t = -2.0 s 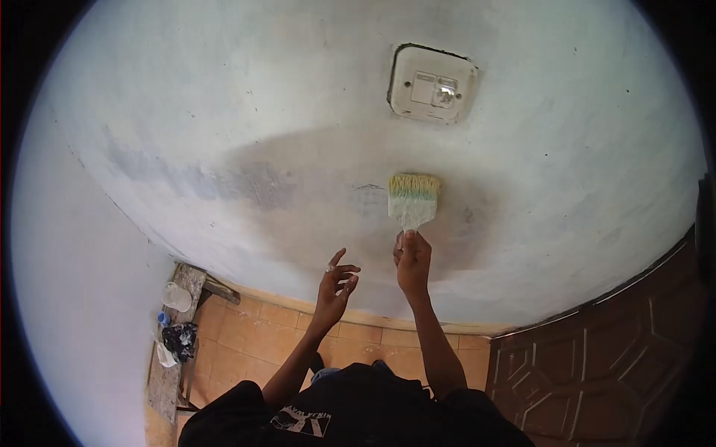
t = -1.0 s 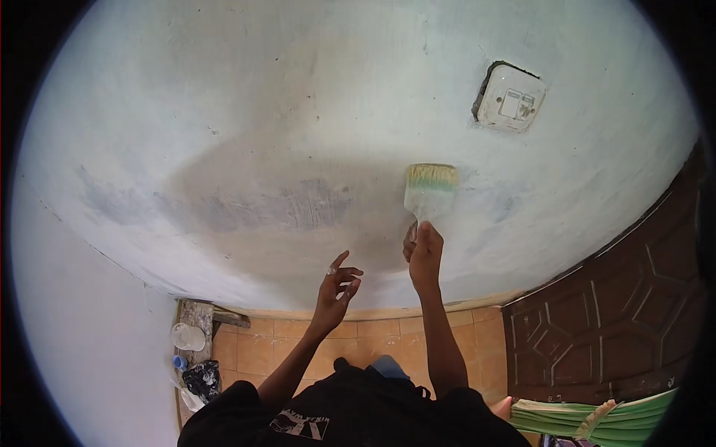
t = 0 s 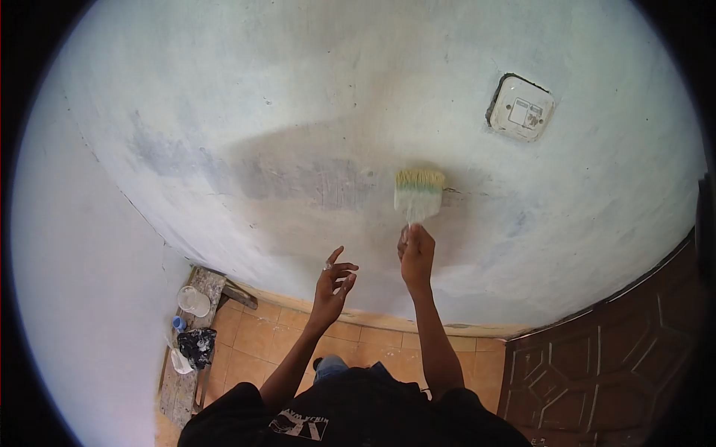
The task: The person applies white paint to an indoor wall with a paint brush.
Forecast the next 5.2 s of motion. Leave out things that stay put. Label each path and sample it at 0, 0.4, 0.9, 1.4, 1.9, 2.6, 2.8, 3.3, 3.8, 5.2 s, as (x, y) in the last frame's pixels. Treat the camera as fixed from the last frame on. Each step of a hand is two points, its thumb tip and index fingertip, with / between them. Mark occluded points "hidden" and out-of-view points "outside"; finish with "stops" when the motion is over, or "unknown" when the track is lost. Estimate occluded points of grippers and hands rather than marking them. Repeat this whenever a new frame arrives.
wide paint brush: (417, 200) (391, 229) (348, 211) (317, 214) (301, 213) (299, 174) (300, 218) (293, 221) (276, 219) (240, 203)
left hand: (355, 276)/(345, 251) (332, 267)/(324, 244) (279, 253)/(275, 230) (252, 241)/(257, 230) (249, 243)/(256, 238) (253, 246)/(249, 224) (258, 255)/(252, 232) (248, 246)/(245, 228) (225, 235)/(221, 212) (206, 225)/(214, 222)
right hand: (415, 222)/(407, 243) (388, 248)/(383, 268) (342, 233)/(338, 252) (309, 232)/(304, 253) (295, 232)/(291, 252) (297, 194)/(294, 216) (298, 237)/(296, 257) (290, 239)/(289, 257) (271, 236)/(269, 253) (232, 218)/(230, 231)

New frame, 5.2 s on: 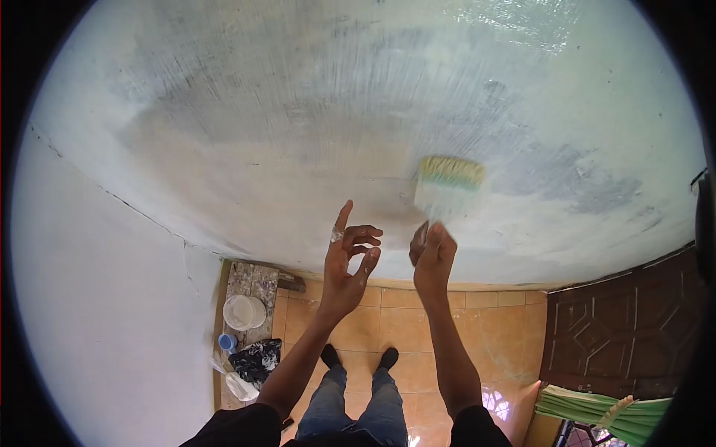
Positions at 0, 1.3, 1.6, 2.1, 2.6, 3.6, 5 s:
wide paint brush: (445, 196) (256, 297) (232, 310) (236, 312) stops
left hand: (381, 246)/(379, 232) (250, 332)/(239, 321) (242, 340)/(236, 334) (224, 327)/(223, 329) (227, 327)/(218, 321) (226, 325)/(217, 321) (232, 328)/(222, 321)
right hand: (435, 224)/(422, 247) (264, 312)/(275, 315) (243, 317)/(254, 315) (241, 312)/(244, 305) stops

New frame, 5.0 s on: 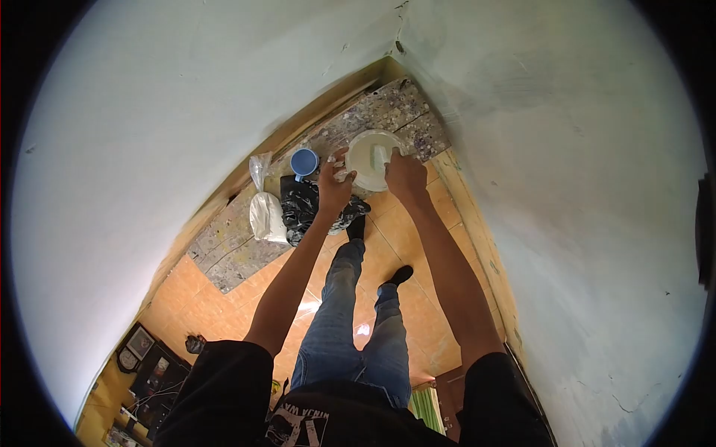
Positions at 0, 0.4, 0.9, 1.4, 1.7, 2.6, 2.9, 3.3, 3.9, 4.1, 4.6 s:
wide paint brush: (383, 156) (380, 159) (382, 167) (439, 211) (552, 344) outside outside outside (602, 440) (595, 440) outside
left hand: (353, 177)/(347, 155) (351, 183)/(349, 161) (352, 174)/(344, 153) (351, 212)/(348, 189) (416, 289)/(423, 259) (547, 446)/(564, 432) outside/(566, 436) (568, 440)/(580, 427) (582, 421)/(589, 412) (582, 415)/(587, 407) (579, 431)/(587, 420)
right hand: (387, 166)/(397, 157) (388, 167)/(399, 157) (394, 183)/(406, 186) (438, 252)/(426, 254) (522, 384)/(500, 374) outside outside outside outside/(580, 446) outside/(574, 446) outside

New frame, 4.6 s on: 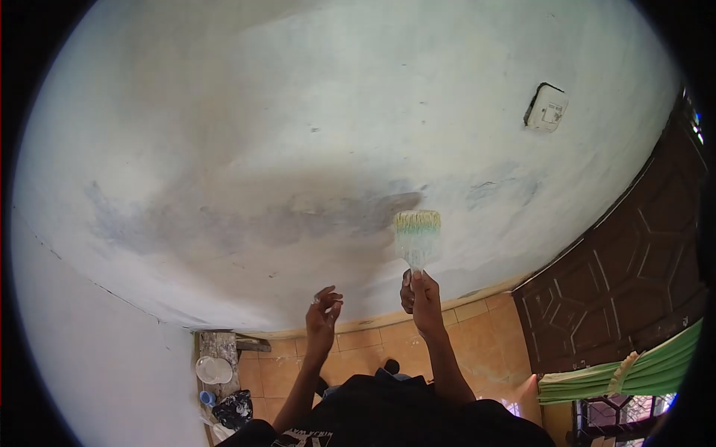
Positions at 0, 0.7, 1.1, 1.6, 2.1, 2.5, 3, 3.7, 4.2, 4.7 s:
wide paint brush: (417, 242) (464, 233) (517, 234) (539, 228) (526, 224) (533, 200) (532, 204) (548, 208) (541, 214) (543, 208)
left hand: (339, 302)/(334, 289) (366, 302)/(362, 288) (414, 292)/(413, 278) (479, 279)/(475, 269) (501, 270)/(491, 262) (500, 263)/(493, 255) (504, 256)/(497, 249) (485, 275)/(480, 266) stops
right hand: (418, 269)/(408, 286) (466, 257)/(453, 270) (510, 255)/(496, 262) (543, 247)/(533, 257) (529, 239)/(527, 252) (537, 216)/(533, 230) (535, 220)/(532, 235) (550, 222)/(542, 238) (545, 228)/(535, 245) (545, 222)/(536, 238)

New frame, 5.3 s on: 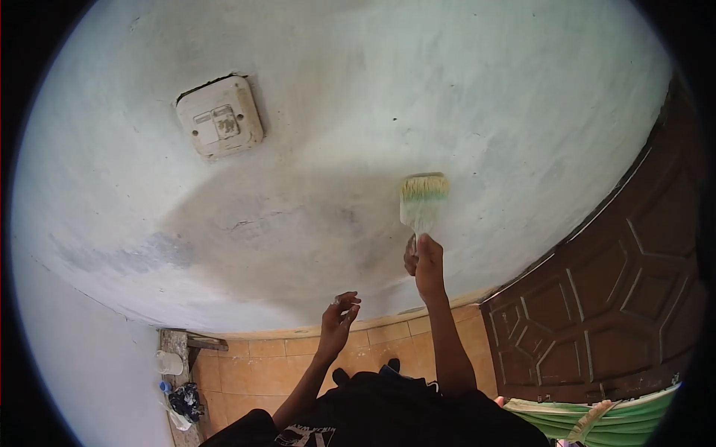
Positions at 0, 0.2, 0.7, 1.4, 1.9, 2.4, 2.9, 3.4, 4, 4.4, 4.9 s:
wide paint brush: (422, 208) (407, 252) (412, 250) (420, 223) (444, 217) (460, 218) (447, 220) (456, 212) (454, 203) (470, 207) (447, 218)
left hand: (356, 306)/(355, 295) (360, 304)/(359, 292) (375, 304)/(372, 292) (371, 303)/(369, 291) (388, 313)/(385, 301) (398, 302)/(393, 292) (405, 291)/(400, 279) (403, 293)/(398, 282) (407, 288)/(402, 276) (408, 293)/(405, 282) (399, 288)/(395, 275)
right hand: (422, 232)/(413, 254) (410, 270)/(408, 289) (418, 270)/(418, 289) (426, 245)/(420, 268) (440, 243)/(439, 265) (463, 241)/(457, 261) (453, 240)/(450, 261) (460, 234)/(452, 257) (456, 222)/(450, 244) (471, 229)/(463, 249) (452, 239)/(447, 261)

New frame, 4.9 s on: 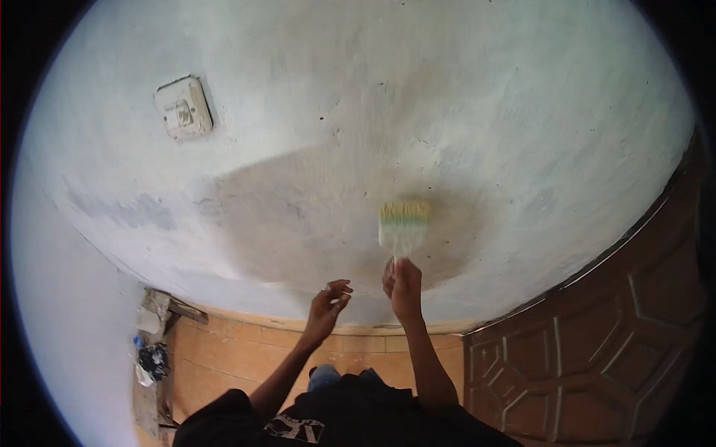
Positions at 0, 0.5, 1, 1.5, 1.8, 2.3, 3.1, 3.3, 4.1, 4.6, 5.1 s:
wide paint brush: (402, 234) (402, 243) (409, 246) (407, 242) (392, 265) (385, 269) (421, 224) (401, 264) (434, 221) stops
left hand: (346, 296)/(346, 282) (328, 295)/(328, 282) (331, 300)/(333, 290) (342, 307)/(344, 295) (350, 289)/(350, 278) (358, 290)/(355, 276) (355, 289)/(356, 279) (357, 285)/(357, 275) (368, 290)/(370, 280) (370, 295)/(371, 285) (371, 297)/(372, 288)
right hand: (401, 256)/(394, 278) (396, 263)/(389, 286) (401, 265)/(390, 287) (401, 264)/(392, 283) (390, 284)/(387, 302) (386, 288)/(380, 306) (415, 252)/(408, 274) (397, 284)/(392, 299) (430, 244)/(423, 268) (428, 248)/(421, 269) (433, 240)/(427, 263)

